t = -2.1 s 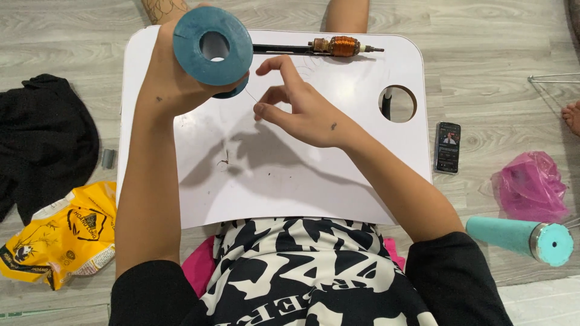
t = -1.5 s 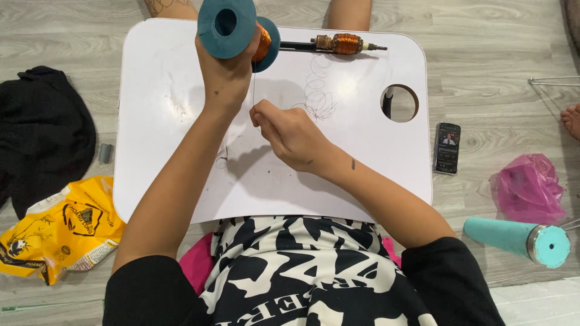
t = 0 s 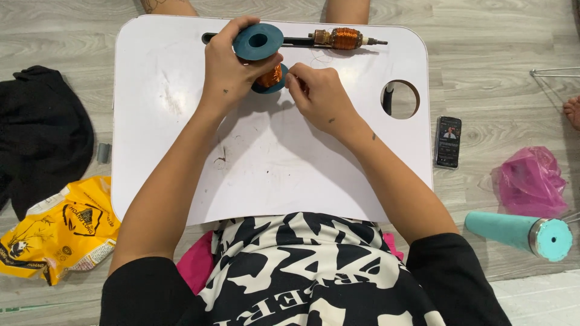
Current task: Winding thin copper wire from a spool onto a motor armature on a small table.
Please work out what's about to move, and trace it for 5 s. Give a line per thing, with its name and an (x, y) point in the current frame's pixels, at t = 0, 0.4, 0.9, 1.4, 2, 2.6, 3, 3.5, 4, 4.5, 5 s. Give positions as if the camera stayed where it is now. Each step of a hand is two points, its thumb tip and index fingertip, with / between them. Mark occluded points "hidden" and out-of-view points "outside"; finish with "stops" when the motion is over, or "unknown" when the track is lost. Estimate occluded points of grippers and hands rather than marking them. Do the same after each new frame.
teal spool of copper wire: (263, 56) (272, 53) (281, 54) (286, 88) (294, 101) (261, 56) (233, 39) (213, 28) (205, 27) (193, 25) (178, 23)
left hand: (284, 59)/(261, 21) (290, 60)/(260, 17) (295, 68)/(283, 30) (280, 106)/(283, 70) (282, 101)/(303, 75) (284, 78)/(271, 41) (251, 47)/(251, 27) (211, 21)/(222, 6) (196, 21)/(214, 6) (185, 18)/(208, 10) (163, 14)/(193, 15)
right hand: (290, 80)/(289, 88) (291, 95)/(286, 93) (308, 93)/(303, 92) (317, 80)/(310, 80) (323, 66)/(317, 67) (337, 39)/(318, 26) (307, 78)/(309, 24) (303, 72)/(299, 50) (298, 74)/(295, 48) (310, 74)/(298, 68) (322, 71)/(308, 75)

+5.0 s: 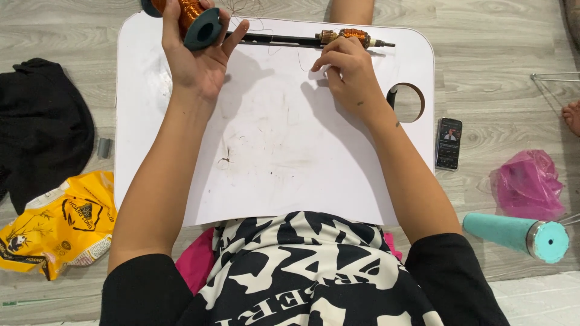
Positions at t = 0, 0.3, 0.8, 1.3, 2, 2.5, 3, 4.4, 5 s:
teal spool of copper wire: (186, 14) (165, 12) (111, 12) (123, 13) (200, 14) (247, 32) (247, 38) (237, 43) (243, 43)
left hand: (171, 4)/(202, 6) outside (89, 4)/outside (106, 5)/outside (188, 3)/(213, 2) (251, 24)/(261, 17) (249, 28)/(260, 25) (240, 35)/(247, 24) (245, 36)/(255, 28)
right hand: (330, 69)/(316, 72) (324, 73)/(312, 75) (311, 73)/(305, 70) (315, 76)/(309, 74) (319, 54)/(316, 34) (315, 62)/(308, 51) (331, 62)/(322, 49) (287, 91)/(279, 67) (291, 86)/(288, 92)

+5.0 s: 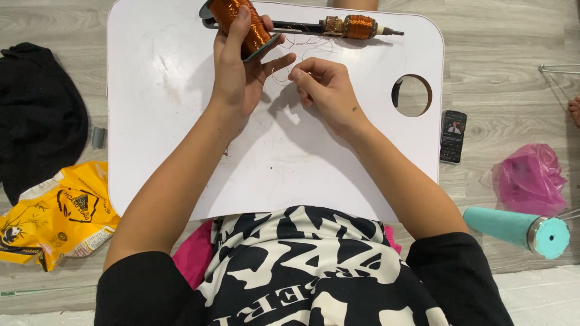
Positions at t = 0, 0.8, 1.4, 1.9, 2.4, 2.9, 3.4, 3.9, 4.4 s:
teal spool of copper wire: (242, 25) (266, 37) (262, 33) (258, 31) (254, 31) (258, 37) (250, 35) (247, 31) (239, 25)
left hand: (245, 17)/(255, 8) (278, 35)/(282, 20) (267, 24)/(278, 17) (253, 19)/(274, 16) (248, 17)/(267, 10) (261, 31)/(273, 16) (254, 30)/(263, 7) (247, 23)/(259, 5) (235, 16)/outside
right hand: (294, 73)/(290, 80) (308, 75)/(304, 45) (323, 71)/(316, 64) (327, 66)/(317, 72) (325, 74)/(319, 32) (335, 44)/(304, 80) (326, 70)/(319, 50) (323, 69)/(327, 31) (335, 50)/(333, 72)

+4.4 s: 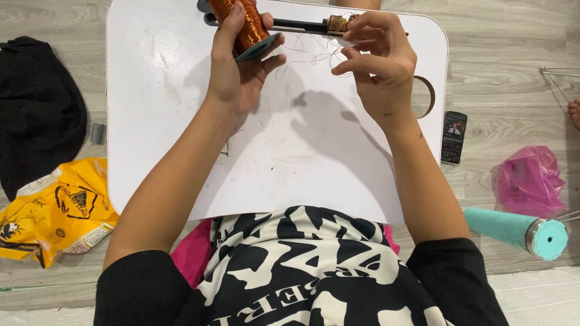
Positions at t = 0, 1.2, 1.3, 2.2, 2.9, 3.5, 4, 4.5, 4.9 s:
teal spool of copper wire: (241, 24) (246, 29) (244, 28) (224, 52) (207, 47) (220, 20) stops
left hand: (237, 13)/outside (244, 16)/(261, 4) (241, 13)/(260, 2) (240, 61)/(225, 52) (221, 56)/(195, 54) (231, 18)/(223, 39) (243, 8)/(216, 24) (305, 78)/(308, 78) (304, 70)/(307, 64)
right hand: (337, 50)/(335, 71) (313, 71)/(317, 69) (314, 73)/(316, 71) (324, 75)/(326, 73) (309, 89)/(311, 88) (311, 87)/(314, 88) (314, 85)/(314, 83) (317, 77)/(320, 76) (340, 53)/(330, 42)

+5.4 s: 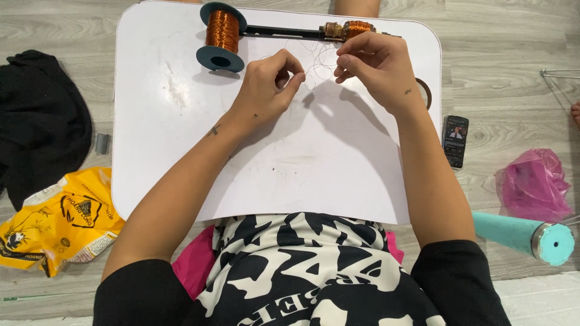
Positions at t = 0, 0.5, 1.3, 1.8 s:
left hand: (301, 78)/(298, 79) (308, 75)/(308, 76) (301, 72)/(309, 56) (300, 70)/(305, 66)
right hand: (340, 61)/(341, 53) (345, 51)/(341, 47) (369, 33)/(366, 24) (359, 47)/(369, 34)

